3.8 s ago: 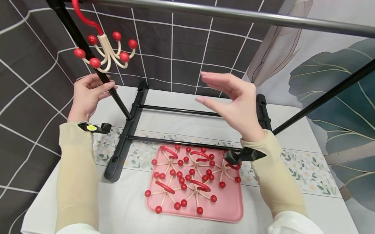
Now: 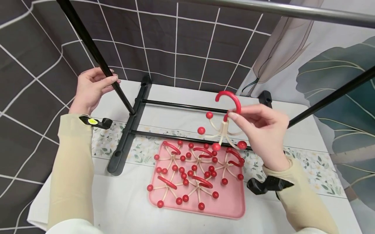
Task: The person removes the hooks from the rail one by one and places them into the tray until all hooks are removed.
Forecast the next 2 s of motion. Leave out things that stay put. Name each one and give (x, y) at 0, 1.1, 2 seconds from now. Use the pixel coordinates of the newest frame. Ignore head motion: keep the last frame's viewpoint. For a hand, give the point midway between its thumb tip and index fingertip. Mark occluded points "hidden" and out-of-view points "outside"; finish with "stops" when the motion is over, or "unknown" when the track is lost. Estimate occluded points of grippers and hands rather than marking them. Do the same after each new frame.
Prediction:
red and cream multi-prong hook: hidden (237, 189) (229, 193)

